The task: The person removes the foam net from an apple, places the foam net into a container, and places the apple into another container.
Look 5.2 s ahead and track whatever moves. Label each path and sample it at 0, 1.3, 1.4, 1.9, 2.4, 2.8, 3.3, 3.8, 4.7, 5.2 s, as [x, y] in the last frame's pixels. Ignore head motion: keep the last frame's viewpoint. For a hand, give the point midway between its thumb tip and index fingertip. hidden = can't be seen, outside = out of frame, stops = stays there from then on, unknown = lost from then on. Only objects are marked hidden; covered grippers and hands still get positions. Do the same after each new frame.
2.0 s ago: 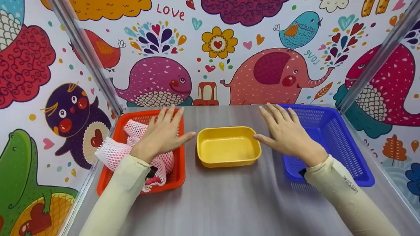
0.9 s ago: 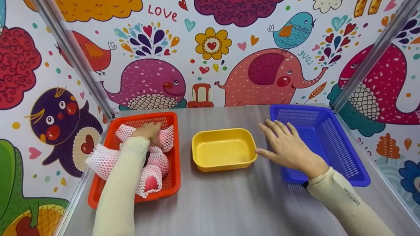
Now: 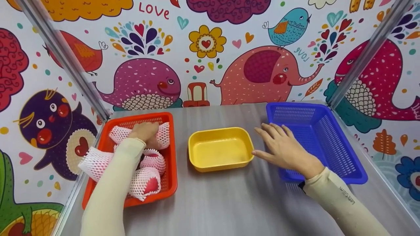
red-yellow apple: [157, 136] [199, 163] [202, 166] [212, 175] [220, 178] [226, 177] [227, 176] [231, 175] [240, 171] [243, 172]
white foam net: [162, 135] [206, 162] [209, 165] [218, 174] [226, 178] [231, 178] [229, 177] [228, 175] [212, 160] [211, 147]
left hand: [159, 139] [202, 166] [204, 169] [215, 177] [223, 179] [230, 180] [225, 180] [214, 178] [197, 163] [196, 151]
right hand: [254, 144] [261, 161] [259, 162] [245, 172] [231, 182] [228, 183] [232, 181] [238, 180] [242, 176] [245, 178]

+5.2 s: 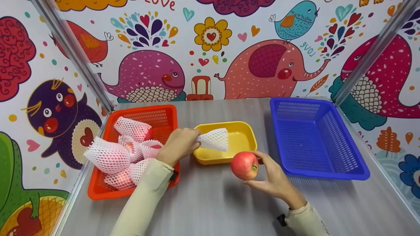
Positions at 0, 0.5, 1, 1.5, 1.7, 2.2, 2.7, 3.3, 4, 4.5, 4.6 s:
red-yellow apple: [245, 165] [246, 166] [245, 166] [251, 160] [262, 143] [283, 111] [290, 106] [286, 119] stops
left hand: [199, 143] [206, 148] [203, 147] [204, 150] [203, 152] [202, 156] [202, 160] [201, 161] [204, 161] stops
right hand: [247, 170] [248, 172] [247, 171] [254, 164] [264, 149] [284, 116] [290, 109] [288, 124] [293, 114] [283, 124] [279, 129]

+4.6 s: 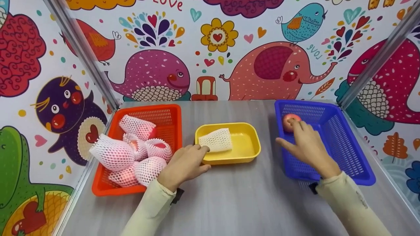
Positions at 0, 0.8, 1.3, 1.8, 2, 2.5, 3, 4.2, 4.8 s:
red apple: [147, 130] [147, 130] [147, 130] [147, 130] [147, 130] [147, 130] [147, 127] [156, 122] [192, 136]
white foam net: [138, 127] [138, 127] [138, 127] [138, 127] [138, 127] [138, 127] [133, 115] [149, 116] [183, 130]
left hand: [209, 163] [211, 170] [202, 159] [169, 127] [162, 123] [153, 127] [152, 133] [162, 124] [196, 141]
right hand: [283, 131] [267, 159] [265, 160] [264, 162] [263, 163] [263, 168] [263, 172] [263, 175] [262, 176]

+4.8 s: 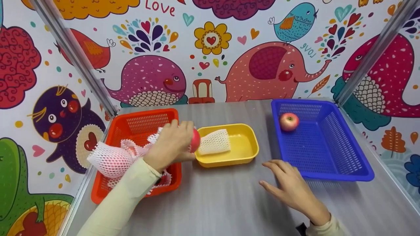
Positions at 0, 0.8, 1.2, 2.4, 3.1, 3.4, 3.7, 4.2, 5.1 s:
red apple: [188, 140] [227, 193] [230, 197] [238, 195] [243, 190] [245, 191] [245, 192] [248, 193] [250, 191]
white foam net: [167, 138] [214, 194] [220, 197] [230, 196] [225, 185] [223, 170] [225, 148] [222, 151] [214, 151]
left hand: [193, 144] [231, 197] [233, 200] [238, 197] [226, 185] [224, 170] [227, 151] [228, 153] [217, 182]
right hand: [261, 177] [255, 183] [252, 187] [239, 197] [244, 195] [247, 196] [247, 197] [250, 198] [252, 196]

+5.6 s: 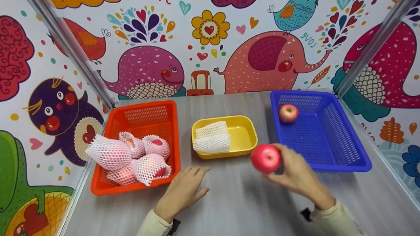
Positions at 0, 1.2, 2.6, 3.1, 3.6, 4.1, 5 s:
red apple: [266, 159] [307, 114] [309, 118] stops
left hand: [209, 182] [211, 187] [216, 188] [215, 189] [205, 177] [164, 141] [164, 140]
right hand: [269, 163] [312, 117] [290, 129] [266, 160] [262, 167] [260, 172] [259, 177]

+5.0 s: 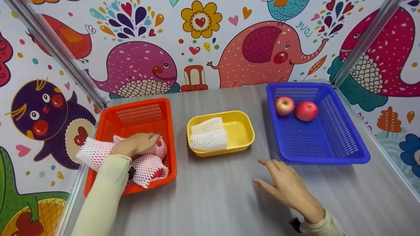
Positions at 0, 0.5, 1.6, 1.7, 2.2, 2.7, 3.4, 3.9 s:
red apple: [156, 147] [157, 147] [160, 136] [164, 139] [195, 161] [211, 178] [215, 184] [215, 182]
white foam net: [157, 148] [158, 149] [162, 138] [166, 141] [195, 164] [212, 182] [215, 186] [216, 185]
left hand: [159, 139] [159, 149] [164, 138] [167, 141] [195, 163] [213, 180] [216, 186] [217, 185]
right hand: [257, 174] [258, 174] [257, 174] [256, 175] [257, 177] [255, 178] [253, 182] [250, 182]

